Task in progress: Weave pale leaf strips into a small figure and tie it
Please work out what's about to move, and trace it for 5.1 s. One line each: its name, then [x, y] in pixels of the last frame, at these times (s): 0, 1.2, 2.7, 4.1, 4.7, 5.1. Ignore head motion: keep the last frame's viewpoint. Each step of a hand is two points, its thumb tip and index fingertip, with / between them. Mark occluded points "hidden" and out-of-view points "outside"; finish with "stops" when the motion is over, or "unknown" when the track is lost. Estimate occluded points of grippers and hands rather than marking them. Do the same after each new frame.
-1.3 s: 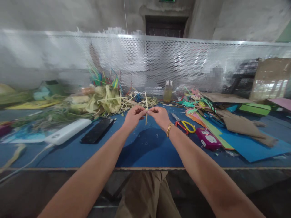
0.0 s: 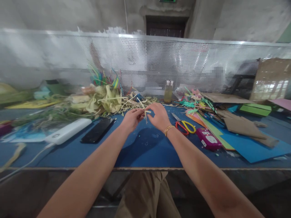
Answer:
right hand: [149, 115]/[146, 111] [148, 109]/[151, 110] [150, 109]/[149, 108] [149, 108]/[152, 111] [148, 111]/[149, 114] [151, 112]/[147, 110]

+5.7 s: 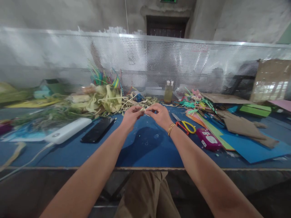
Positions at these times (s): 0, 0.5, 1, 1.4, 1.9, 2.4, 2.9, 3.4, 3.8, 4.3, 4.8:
pale woven leaf strip figure: [145, 111] [146, 110] [146, 111] [147, 112] [147, 111] [149, 111] [151, 116] [151, 118] [147, 112] [149, 114] [149, 110]
left hand: [145, 112]/[142, 110] [146, 112]/[142, 111] [147, 113]/[145, 111] [146, 113]/[144, 111] [146, 112]/[144, 112] [150, 114]/[148, 113] [152, 118]/[151, 117] [155, 119]/[153, 122] [151, 114]/[149, 114] [151, 113]/[146, 115] [151, 114]/[149, 111]
right hand: [145, 112]/[145, 112] [147, 112]/[149, 116] [148, 114]/[149, 117] [148, 113]/[149, 116] [148, 113]/[149, 116] [154, 104]/[153, 109] [153, 109]/[155, 111] [152, 107]/[154, 110] [152, 105]/[154, 109] [150, 111]/[150, 113] [153, 108]/[154, 108]

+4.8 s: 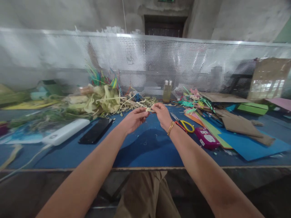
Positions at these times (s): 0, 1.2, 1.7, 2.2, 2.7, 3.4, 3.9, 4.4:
pale woven leaf strip figure: [147, 110] [144, 114] [145, 112] [146, 116] [149, 118] [151, 111] [146, 109] [145, 108]
left hand: [149, 114]/[147, 111] [145, 109]/[144, 114] [148, 115]/[147, 112] [149, 114]/[149, 116] [150, 118]/[151, 121] [149, 118]/[149, 113] [147, 112]/[145, 111] [146, 111]/[144, 112]
right hand: [151, 108]/[152, 108] [147, 111]/[146, 113] [149, 110]/[148, 111] [148, 111]/[148, 115] [150, 110]/[151, 113] [155, 106]/[156, 107] [147, 110]/[148, 112] [146, 111]/[148, 113]

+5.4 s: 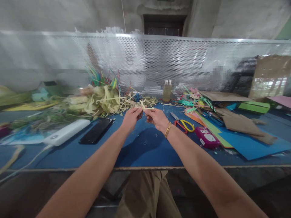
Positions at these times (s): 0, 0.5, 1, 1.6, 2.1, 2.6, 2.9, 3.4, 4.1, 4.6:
pale woven leaf strip figure: [144, 108] [144, 108] [144, 108] [145, 108] [145, 108] [147, 113] [146, 117] [149, 117] [146, 112] [147, 115]
left hand: [144, 108]/[145, 111] [143, 107]/[143, 111] [143, 107]/[144, 111] [144, 109]/[145, 113] [145, 110]/[143, 116] [147, 110]/[148, 114] [150, 114]/[150, 117] [150, 116]/[151, 119] [144, 107]/[146, 111] [149, 113]/[147, 115]
right hand: [143, 110]/[145, 112] [143, 111]/[146, 112] [144, 110]/[146, 112] [144, 109]/[147, 113] [144, 109]/[147, 113] [149, 105]/[149, 110] [146, 109]/[149, 111] [149, 107]/[150, 110] [148, 107]/[151, 112] [149, 109]/[152, 112]

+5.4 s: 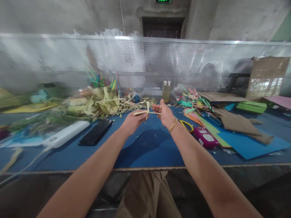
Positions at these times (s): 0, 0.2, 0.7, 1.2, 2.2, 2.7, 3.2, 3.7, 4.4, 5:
pale woven leaf strip figure: [147, 112] [145, 109] [147, 111] [147, 113] [147, 116] [149, 116] [145, 108] [146, 111] [148, 116] [148, 118]
left hand: [149, 115]/[147, 112] [145, 112]/[144, 109] [142, 108]/[146, 111] [148, 113]/[150, 112] [149, 115]/[149, 116] [150, 117]/[151, 116] [141, 109]/[145, 107] [146, 112]/[143, 112] [150, 118]/[150, 116] [150, 117]/[149, 118]
right hand: [161, 98]/[153, 107] [157, 99]/[151, 108] [150, 107]/[151, 110] [149, 109]/[151, 112] [148, 111]/[149, 113] [150, 109]/[151, 112] [146, 115]/[146, 117] [150, 111]/[151, 111] [151, 113]/[151, 112] [147, 113]/[150, 113]

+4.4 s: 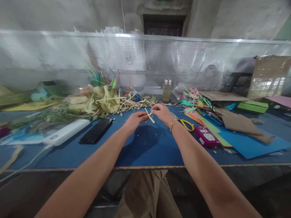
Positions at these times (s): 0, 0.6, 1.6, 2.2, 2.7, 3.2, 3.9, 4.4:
pale woven leaf strip figure: [149, 114] [148, 117] [150, 117] [148, 112] [148, 116] [149, 117] [146, 111] [149, 108]
left hand: [151, 117]/[151, 114] [151, 116]/[149, 117] [151, 117]/[151, 118] [146, 111]/[148, 111] [150, 116]/[149, 115] [150, 117]/[150, 118] [144, 110]/[146, 110] [141, 107]/[148, 108]
right hand: [152, 112]/[152, 111] [148, 112]/[150, 111] [149, 109]/[152, 110] [151, 110]/[153, 112] [149, 111]/[151, 113] [149, 111]/[152, 113] [153, 107]/[152, 109] [152, 106]/[153, 107]

